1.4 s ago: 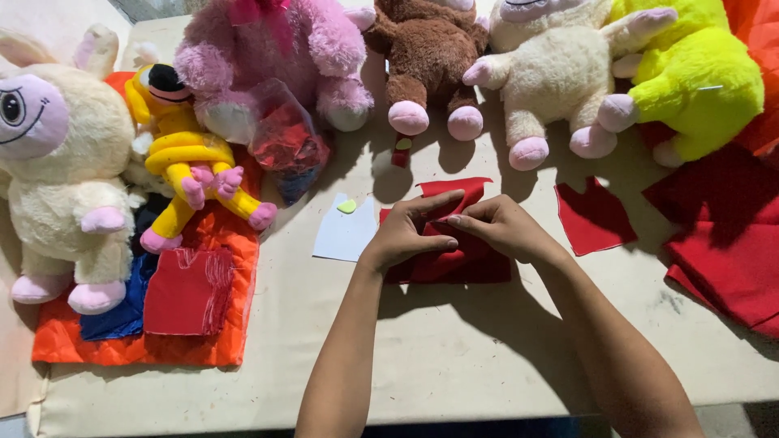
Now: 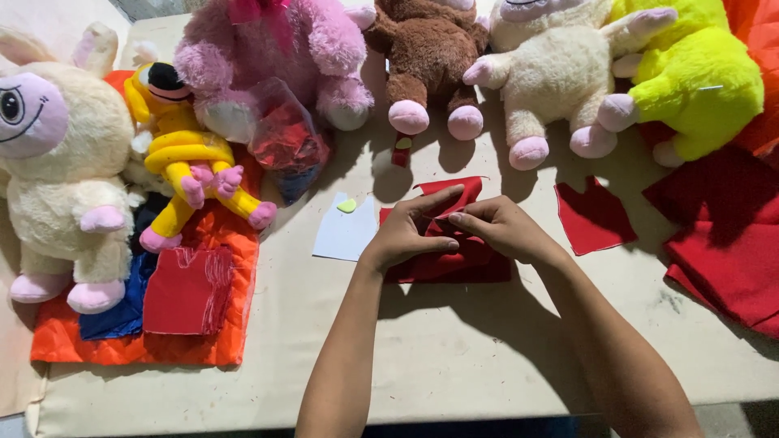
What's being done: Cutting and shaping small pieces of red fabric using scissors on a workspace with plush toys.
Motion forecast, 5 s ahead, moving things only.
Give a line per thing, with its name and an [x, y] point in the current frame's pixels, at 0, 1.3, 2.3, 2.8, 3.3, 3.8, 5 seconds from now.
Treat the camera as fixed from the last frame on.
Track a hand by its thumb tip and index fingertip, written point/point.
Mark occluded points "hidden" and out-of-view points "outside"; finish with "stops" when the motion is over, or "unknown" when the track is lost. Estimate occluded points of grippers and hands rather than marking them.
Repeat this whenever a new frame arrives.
small black thread scissors: [443, 219] [474, 209] [500, 177] [482, 209] [504, 186] [492, 204] [509, 193]
small red vest-shaped fabric piece: [450, 195] [420, 166] [389, 163] [429, 191] [414, 189] [446, 235] [495, 236]
small red vest-shaped fabric piece: [463, 243] [442, 230] [462, 209] [477, 262] [452, 274] [452, 274] [470, 259]
left hand: [459, 254]/[459, 189] [433, 213]/[414, 158] [402, 193]/[403, 156] [422, 195]/[420, 163] [400, 195]/[404, 164] [423, 199]/[425, 174] [453, 238]/[453, 214]
right hand: [448, 214]/[449, 236] [461, 231]/[460, 225] [493, 191]/[489, 186] [469, 230]/[466, 224] [484, 190]/[487, 182] [470, 223]/[468, 216] [497, 205]/[497, 201]

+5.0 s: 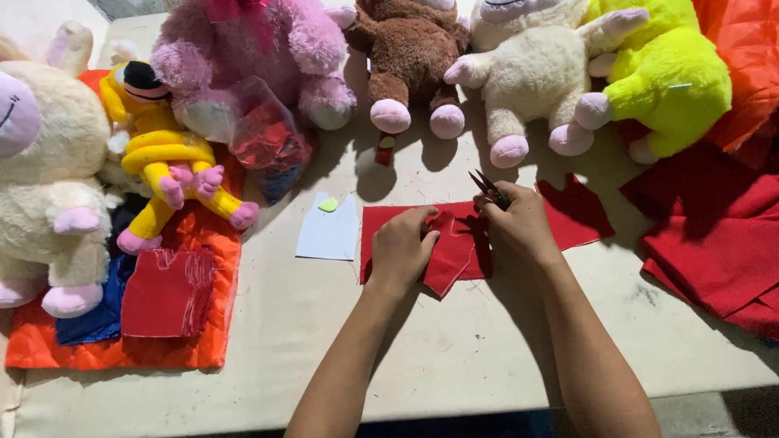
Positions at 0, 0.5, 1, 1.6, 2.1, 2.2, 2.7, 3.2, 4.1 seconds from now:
small black thread scissors: [491, 191] [490, 191] [472, 196] [479, 191] [480, 191] [480, 192] [474, 195] [476, 196] [602, 185]
small red vest-shaped fabric piece: [477, 234] [477, 234] [449, 207] [438, 201] [439, 210] [439, 210] [434, 204] [430, 204] [571, 213]
small red vest-shaped fabric piece: [448, 255] [449, 258] [427, 231] [434, 213] [434, 221] [434, 221] [432, 216] [428, 214] [562, 221]
left hand: [435, 236]/[435, 212] [448, 238]/[439, 221] [429, 206]/[420, 180] [417, 197]/[418, 189] [408, 202]/[421, 203] [425, 213]/[429, 201] [419, 198]/[422, 182] [421, 203]/[421, 187] [420, 206]/[428, 195]
right hand: [478, 204]/[479, 199] [480, 202]/[482, 198] [450, 204]/[461, 213] [454, 201]/[467, 210] [459, 202]/[471, 210] [458, 201]/[470, 211] [478, 183]/[474, 207] [456, 206]/[463, 209] [583, 198]/[592, 181]

